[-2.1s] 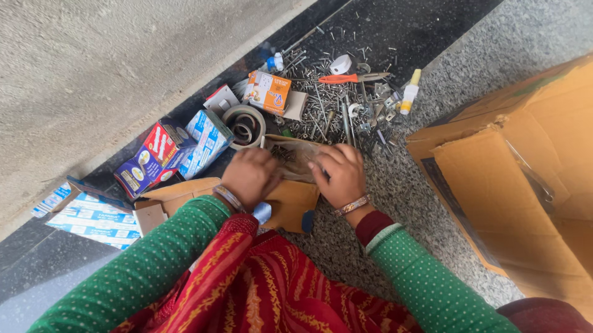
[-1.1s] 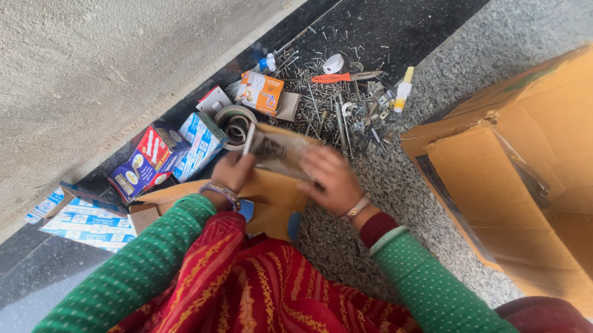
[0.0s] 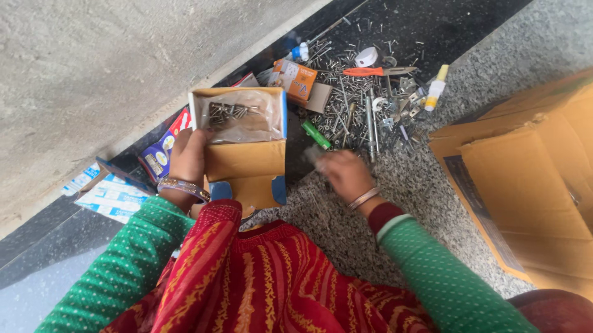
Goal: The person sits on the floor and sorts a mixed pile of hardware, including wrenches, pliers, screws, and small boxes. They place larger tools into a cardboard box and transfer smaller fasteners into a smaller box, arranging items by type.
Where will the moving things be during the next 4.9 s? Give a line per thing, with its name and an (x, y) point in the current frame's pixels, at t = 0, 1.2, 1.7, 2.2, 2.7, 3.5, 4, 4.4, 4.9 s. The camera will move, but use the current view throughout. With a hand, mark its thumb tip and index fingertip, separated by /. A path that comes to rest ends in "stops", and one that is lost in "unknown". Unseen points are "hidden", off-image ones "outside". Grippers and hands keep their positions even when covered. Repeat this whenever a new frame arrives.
small open cardboard box of screws: (242, 137) (235, 137) (238, 142) (285, 172) (289, 178) (297, 183) (293, 179) stops
crumpled clear plastic bag: (314, 157) (408, 162) stops
green plastic lighter: (316, 135) (316, 135) (316, 135) (344, 120) (345, 129) (368, 129) hidden hidden hidden
left hand: (200, 133)/(207, 136) (196, 135)/(201, 139) (197, 138)/(204, 142) (254, 165)/(248, 162) (263, 174)/(260, 163) (279, 205)/(294, 182) (277, 203)/(289, 180) (275, 191)/(286, 169) (273, 152)/(279, 142)
right hand: (323, 168)/(320, 163) (349, 179)/(322, 167) (282, 200)/(269, 194) (341, 158)/(328, 145) (349, 158)/(347, 146) (357, 148)/(359, 145) (351, 136)/(352, 136) (345, 126)/(341, 124) (339, 130)/(336, 131)

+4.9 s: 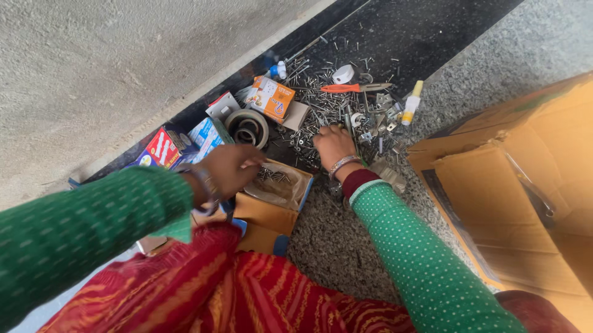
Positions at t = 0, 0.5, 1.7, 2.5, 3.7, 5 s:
left hand: (255, 168)/(262, 158) (265, 145)/(271, 147) (259, 164)/(265, 165) stops
right hand: (323, 145)/(320, 145) (315, 137)/(316, 134) (295, 164)/(296, 161) (304, 145)/(308, 143) (298, 144)/(300, 143) (281, 167)/(281, 162)

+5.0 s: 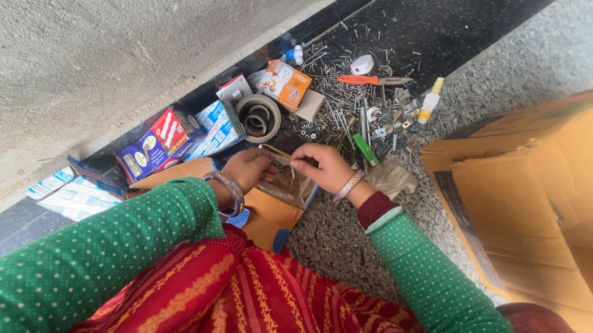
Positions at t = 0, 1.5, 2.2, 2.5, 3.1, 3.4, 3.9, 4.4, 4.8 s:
right hand: (296, 164)/(296, 159) (308, 160)/(312, 157) (322, 135)/(321, 127) (325, 132)/(328, 130) (294, 178)/(291, 173) (315, 152)/(314, 149) (321, 135)/(327, 125) (325, 133)/(325, 126) (317, 131)/(321, 123)

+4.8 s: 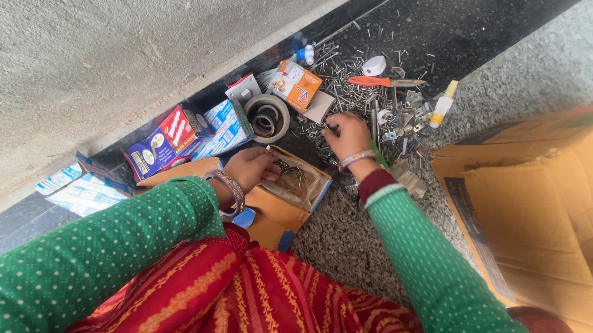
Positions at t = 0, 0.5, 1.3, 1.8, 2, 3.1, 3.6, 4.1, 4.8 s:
right hand: (322, 131)/(326, 123) (327, 129)/(327, 124) (310, 161)/(307, 160) (311, 133)/(320, 121) (307, 132)/(320, 119) (310, 135)/(318, 127) (318, 128)/(316, 126) (298, 156)/(298, 155) (301, 144)/(298, 130)

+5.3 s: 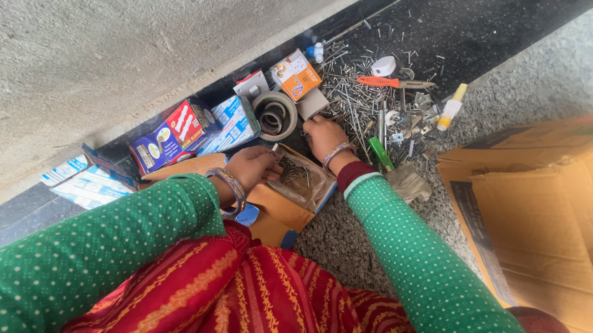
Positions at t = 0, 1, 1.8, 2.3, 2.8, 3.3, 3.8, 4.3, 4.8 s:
right hand: (313, 136)/(310, 132) (302, 160)/(305, 157) (313, 141)/(311, 131) (318, 136)/(316, 132) (304, 165)/(302, 160) (312, 146)/(307, 135) (316, 147)/(312, 138) (310, 167)/(308, 161) (322, 148)/(322, 143)

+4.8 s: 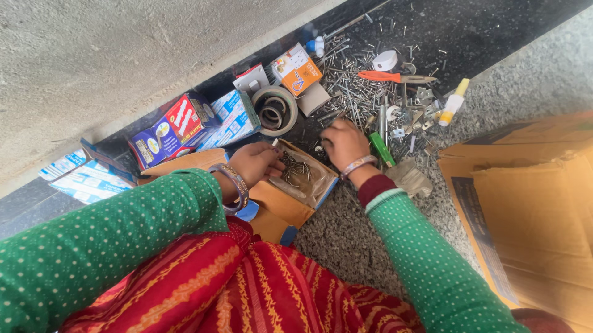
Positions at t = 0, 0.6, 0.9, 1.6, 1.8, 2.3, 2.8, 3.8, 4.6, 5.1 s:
small open cardboard box of screws: (296, 185) (296, 185) (296, 185) (296, 185) (296, 185) (296, 185) (296, 185) (290, 186) (395, 212) (416, 205)
left hand: (275, 151)/(281, 154) (274, 152)/(282, 155) (276, 152)/(283, 156) (275, 152)/(282, 156) (275, 152)/(282, 156) (276, 152)/(284, 156) (276, 153)/(284, 157) (281, 152)/(287, 156) (278, 138)/(282, 143) (333, 160)/(332, 159)
right hand: (324, 143)/(324, 138) (323, 139)/(328, 139) (314, 160)/(315, 157) (324, 149)/(324, 143) (332, 152)/(330, 145) (332, 148)/(332, 143) (324, 149)/(331, 144) (311, 165)/(318, 153) (418, 182)/(420, 182) (429, 153)/(429, 153)

